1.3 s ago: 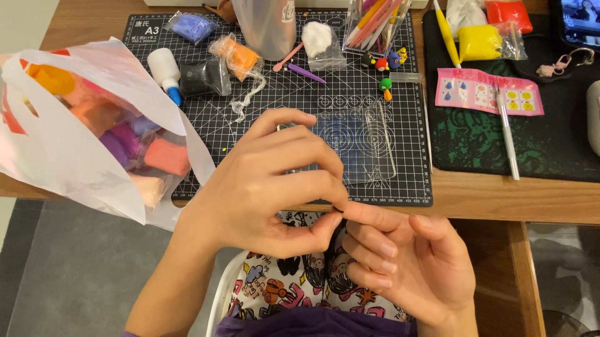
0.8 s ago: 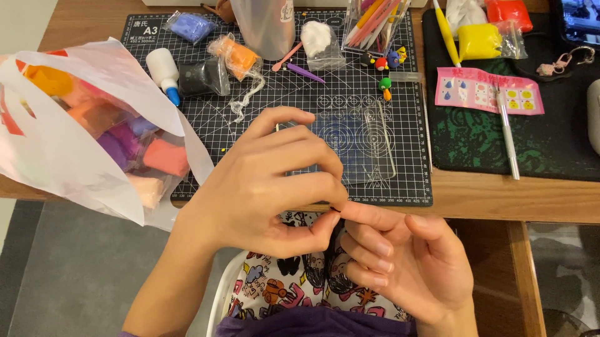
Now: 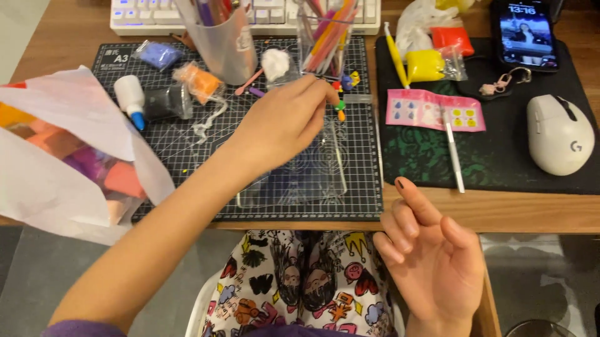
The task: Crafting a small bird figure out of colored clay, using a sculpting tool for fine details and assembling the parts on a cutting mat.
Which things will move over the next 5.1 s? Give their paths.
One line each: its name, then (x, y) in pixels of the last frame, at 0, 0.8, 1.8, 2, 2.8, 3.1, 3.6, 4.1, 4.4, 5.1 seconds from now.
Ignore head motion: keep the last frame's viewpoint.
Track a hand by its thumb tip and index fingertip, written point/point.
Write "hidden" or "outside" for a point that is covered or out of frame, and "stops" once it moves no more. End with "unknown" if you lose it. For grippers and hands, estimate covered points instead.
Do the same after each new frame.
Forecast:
green clay bird with orange beak: (339, 108) (344, 102) (306, 251) (304, 256) (264, 156) (270, 56) (268, 61) (265, 149) (263, 181) (257, 185)
tiny black clay strip: (400, 184) (407, 183) (313, 187) (308, 192) hidden hidden hidden hidden hidden hidden
left hand: (323, 106)/(334, 103) (337, 107)/(347, 95) (278, 277)/(301, 232) (290, 288)/(287, 244) (247, 168)/(255, 138) (222, 33)/(249, 14) (219, 32)/(242, 18) (234, 160)/(259, 126) (235, 196)/(250, 152) (227, 199)/(246, 155)
right hand: (445, 218)/(399, 182) (447, 218)/(410, 181) (313, 258)/(322, 180) (310, 266)/(317, 185) (279, 184)/(315, 111) (286, 72)/(333, 6) (287, 73)/(319, 18) (313, 228)/(323, 133) (302, 256)/(298, 161) (306, 267)/(297, 173)

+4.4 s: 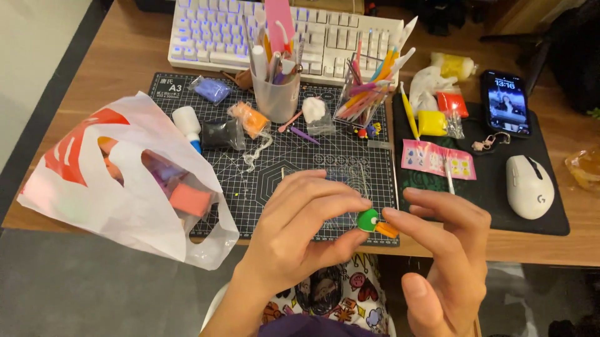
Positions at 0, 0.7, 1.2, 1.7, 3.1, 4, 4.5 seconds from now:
left hand: (363, 232)/(365, 204) (359, 233)/(363, 206) (360, 239)/(366, 210) (358, 243)/(363, 216) (369, 220)/(369, 218) (372, 240)/(369, 227) (372, 243)/(369, 232)
right hand: (416, 268)/(389, 211) (417, 273)/(384, 216) (417, 277)/(385, 220) (440, 278)/(413, 229) (379, 220)/(390, 220) (387, 239)/(397, 239) (388, 240)/(397, 243)

